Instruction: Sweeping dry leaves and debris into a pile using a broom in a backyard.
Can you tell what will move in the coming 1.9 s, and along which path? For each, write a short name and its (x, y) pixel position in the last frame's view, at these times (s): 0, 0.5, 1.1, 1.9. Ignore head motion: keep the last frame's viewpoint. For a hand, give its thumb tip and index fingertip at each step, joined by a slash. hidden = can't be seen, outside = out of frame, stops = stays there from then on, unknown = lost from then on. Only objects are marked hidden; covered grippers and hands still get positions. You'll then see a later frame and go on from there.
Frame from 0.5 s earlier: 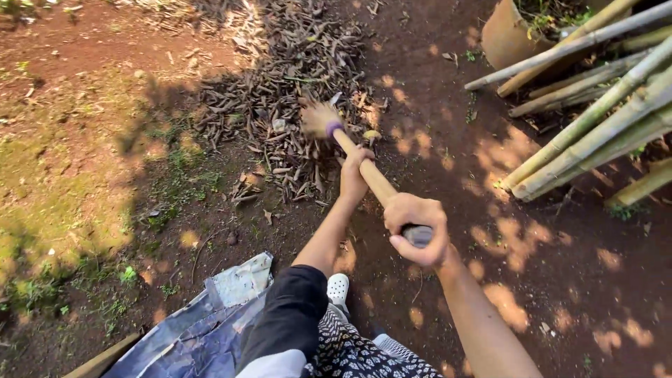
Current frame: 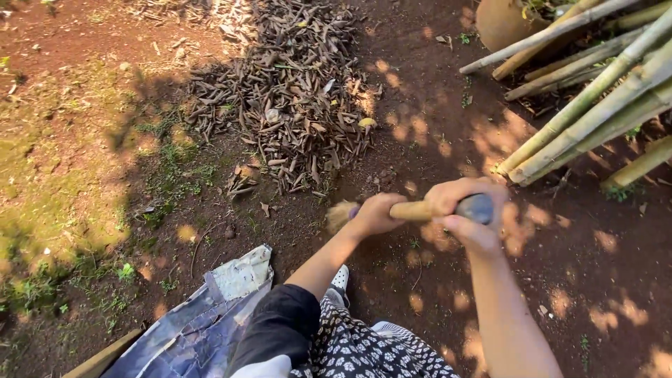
wooden-handled straw broom: (394, 211) (382, 157) (343, 261) (371, 188)
left hand: (407, 217)/(406, 212) (383, 158)/(392, 151) (347, 254)/(345, 242) (378, 185)/(371, 170)
right hand: (442, 218)/(442, 214) (438, 234)/(444, 234) (371, 263)/(383, 261) (488, 182)/(521, 169)

